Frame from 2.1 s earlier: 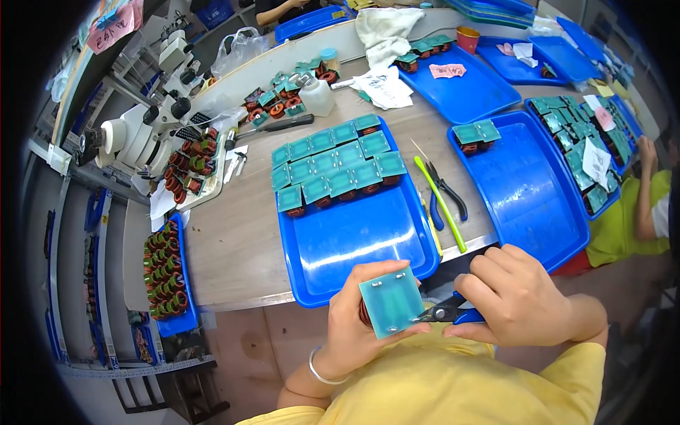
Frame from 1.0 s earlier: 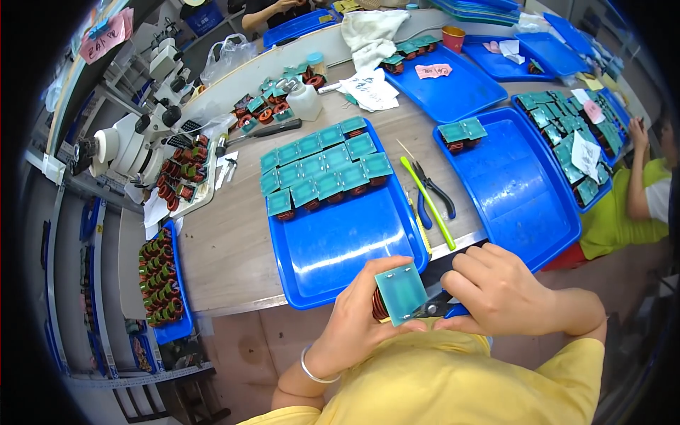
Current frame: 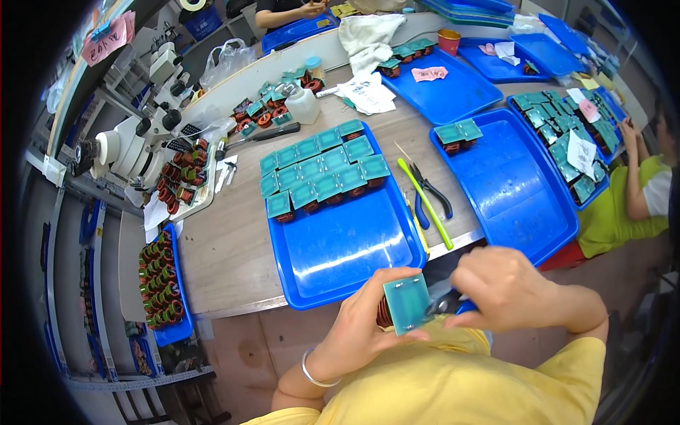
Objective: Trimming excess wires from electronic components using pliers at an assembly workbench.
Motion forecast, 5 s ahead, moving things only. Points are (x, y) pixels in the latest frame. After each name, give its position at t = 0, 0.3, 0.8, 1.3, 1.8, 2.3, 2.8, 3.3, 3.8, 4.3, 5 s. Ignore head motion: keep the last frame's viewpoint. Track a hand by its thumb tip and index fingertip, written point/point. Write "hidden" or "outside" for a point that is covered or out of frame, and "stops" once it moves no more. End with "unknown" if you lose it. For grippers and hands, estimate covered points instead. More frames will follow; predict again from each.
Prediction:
blue-handled wire cutters: (452, 304) (452, 284) (449, 290) (441, 288) (437, 281) (430, 276) (516, 136) (499, 133) (474, 191) (464, 221) (481, 234)
copper coil on green board: (405, 304) (408, 319) (411, 321) (413, 308) (413, 299) (408, 270) (501, 130) (484, 123) stops
copper coil on green board: (373, 169) (373, 169) (373, 169) (373, 169) (373, 169) (373, 169) (374, 167) (369, 171) (403, 234) (412, 277) (412, 271)
left hand: (431, 334)/(415, 270) (433, 351)/(421, 276) (435, 354)/(422, 280) (439, 344)/(422, 272) (439, 331)/(422, 269) (426, 294)/(391, 225) (379, 187)/(365, 155) (395, 191)/(365, 157) (388, 255)/(408, 217) (373, 288)/(414, 245) (410, 317)/(400, 244)
right hand: (444, 323)/(467, 287) (443, 308)/(468, 267) (440, 310)/(468, 274) (431, 311)/(456, 268) (431, 303)/(450, 264) (421, 302)/(429, 261) (495, 141)/(512, 133) (488, 149)/(492, 135) (460, 209)/(458, 192) (441, 292)/(437, 233) (427, 305)/(453, 235)

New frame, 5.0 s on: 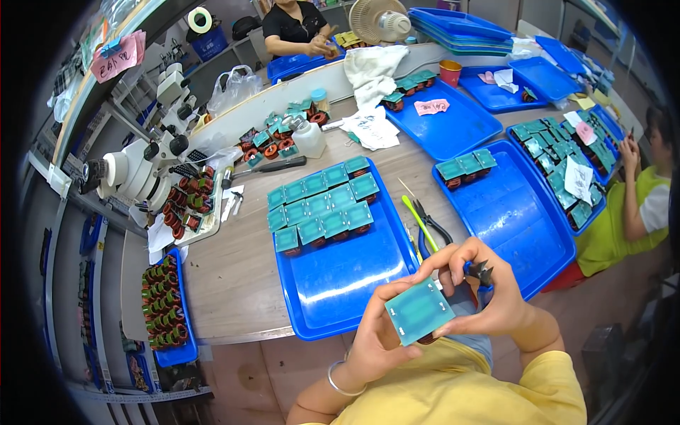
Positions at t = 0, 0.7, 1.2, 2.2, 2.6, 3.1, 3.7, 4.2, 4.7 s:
blue-handled wire cutters: (481, 276) (453, 299) (450, 329) (449, 303) (452, 297) (535, 174) (515, 154) (482, 281) (490, 308)
copper coil on green board: (420, 311) (393, 306) (398, 325) (412, 336) (408, 314) (511, 174) (499, 154) stops
copper coil on green board: (358, 217) (358, 217) (358, 217) (358, 217) (358, 217) (360, 217) (385, 253) (419, 304) (426, 322)
left hand: (416, 349)/(407, 283) (415, 330)/(404, 277) (435, 346)/(406, 290) (440, 355)/(420, 298) (420, 340)/(411, 271) (368, 231)/(358, 202) (371, 266)/(378, 226) (386, 307)/(420, 269) (391, 321)/(430, 304)
right hand: (432, 340)/(456, 279) (448, 314)/(452, 280) (445, 350)/(463, 309) (442, 331)/(461, 285) (431, 343)/(434, 289) (510, 182)/(525, 175) (501, 159)/(510, 157) (442, 336)/(459, 265) (439, 361)/(456, 289)

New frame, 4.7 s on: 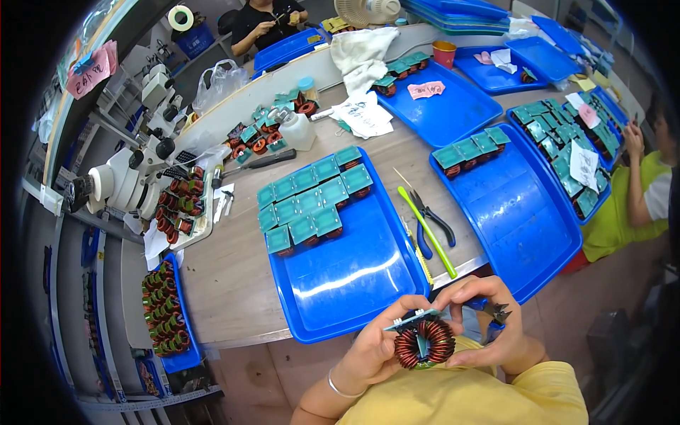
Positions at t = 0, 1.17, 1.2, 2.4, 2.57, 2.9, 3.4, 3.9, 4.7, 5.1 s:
blue-handled wire cutters: (494, 317) (494, 335) (494, 335) (462, 318) (461, 317) (458, 311) (454, 319) (451, 316) (458, 334) (457, 333)
copper coil on green board: (423, 339) (427, 341) (428, 340) (420, 352) (419, 351) (422, 344) (426, 345) (428, 342) (401, 332) (401, 331)
left hand: (385, 335)/(430, 308) (394, 334)/(443, 314) (395, 333)/(444, 314) (435, 362)/(419, 319) (437, 361)/(420, 320) (431, 353)/(418, 313) (435, 350)/(422, 314) (428, 353)/(425, 310) (412, 336)/(391, 302) (412, 337)/(391, 301)
right hand: (439, 371)/(457, 296) (438, 375)/(459, 310) (438, 374)/(459, 308) (453, 340)/(484, 300) (453, 339)/(482, 302) (451, 332)/(478, 300) (443, 342)/(470, 303) (444, 337)/(473, 303) (450, 352)/(477, 318) (449, 354)/(477, 318)

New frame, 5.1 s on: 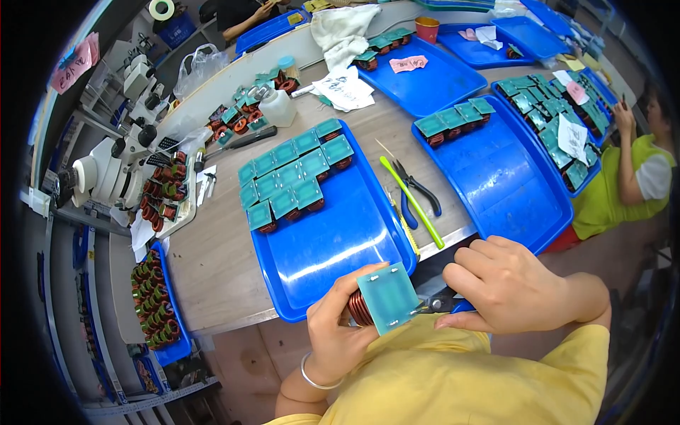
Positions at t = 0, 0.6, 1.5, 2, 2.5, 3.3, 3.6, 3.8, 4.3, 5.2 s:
blue-handled wire cutters: (446, 303) (448, 306) (468, 257) (446, 305) (434, 270) (514, 104) (517, 103) (495, 133) (442, 219) (447, 254)
copper coil on green board: (386, 300) (388, 303) (392, 288) (394, 289) (399, 279) (503, 102) (495, 101) stops
copper coil on green board: (308, 194) (308, 194) (308, 194) (308, 194) (308, 194) (319, 197) (325, 192) (325, 194) (394, 269) (388, 275)
left hand: (399, 308)/(375, 269) (405, 313)/(379, 270) (384, 301)/(415, 272) (409, 319)/(395, 254) (421, 305)/(375, 229) (324, 214)/(304, 190) (329, 208)/(312, 185) (328, 210)/(312, 187) (356, 283)/(384, 246) (416, 306)/(382, 234)
right hand: (439, 325)/(467, 285) (441, 330)/(469, 288) (467, 277)/(466, 236) (442, 334)/(455, 284) (419, 315)/(425, 254) (500, 105)/(512, 104) (505, 104)/(512, 101) (480, 134)/(485, 122) (412, 295)/(426, 233) (402, 305)/(429, 249)

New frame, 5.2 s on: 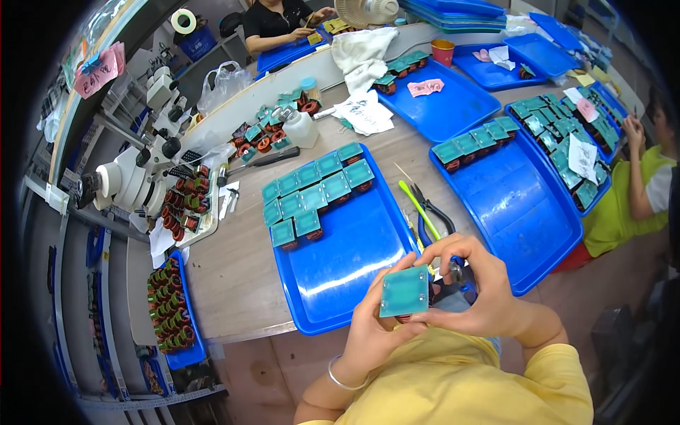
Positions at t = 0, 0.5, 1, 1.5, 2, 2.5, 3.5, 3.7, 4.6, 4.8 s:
blue-handled wire cutters: (458, 275) (439, 308) (447, 320) (449, 317) (444, 326) (442, 327) (451, 305) (449, 304) (443, 303) (448, 313)
copper coil on green board: (405, 293) (384, 299) (390, 313) (396, 308) (406, 314) (407, 313) (416, 334) (416, 330) (422, 325) (419, 314)
left hand: (429, 322)/(399, 255) (420, 323)/(393, 266) (432, 340)/(396, 279) (433, 344)/(401, 279) (435, 346)/(412, 281) (436, 344)/(416, 283) (440, 363)/(419, 299) (440, 361)/(419, 297) (442, 356)/(425, 293) (437, 352)/(401, 267)
right hand: (416, 321)/(442, 270) (433, 334)/(447, 289) (445, 343)/(460, 301) (447, 338)/(468, 304) (441, 348)/(458, 310) (441, 347)/(463, 314) (446, 327)/(468, 292) (446, 325)/(467, 292) (444, 326)/(463, 292) (436, 338)/(448, 297)

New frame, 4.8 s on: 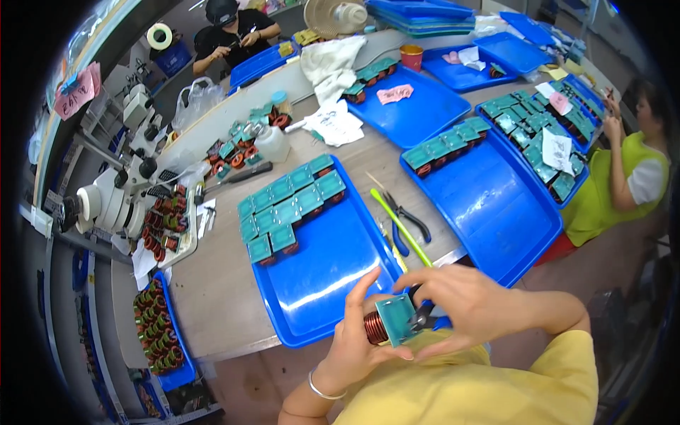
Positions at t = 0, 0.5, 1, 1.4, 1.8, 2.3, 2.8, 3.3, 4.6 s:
blue-handled wire cutters: (427, 317) (466, 176) (465, 190) (398, 251) (436, 262) (455, 285) (447, 313) (487, 277) (444, 302)
copper coil on green board: (394, 321) (451, 176) (437, 178) stops
copper coil on green board: (283, 239) (283, 239) (287, 246) (321, 267) (363, 295) (375, 295) (372, 293) (367, 295) (339, 351)
left hand: (420, 356)/(377, 274) (318, 246)/(295, 215) (299, 255)/(288, 234) (336, 275)/(300, 232) (391, 318)/(323, 249) (389, 316)/(354, 280) (402, 318)/(363, 276) (359, 313)/(375, 266) (302, 374)/(386, 342)
right hand: (418, 343)/(425, 301) (448, 189)/(464, 170) (448, 197)/(454, 168) (381, 281)/(387, 256) (401, 318)/(416, 282) (402, 328)/(429, 294) (395, 325)/(422, 303) (479, 293)/(462, 269) (431, 328)/(417, 284)

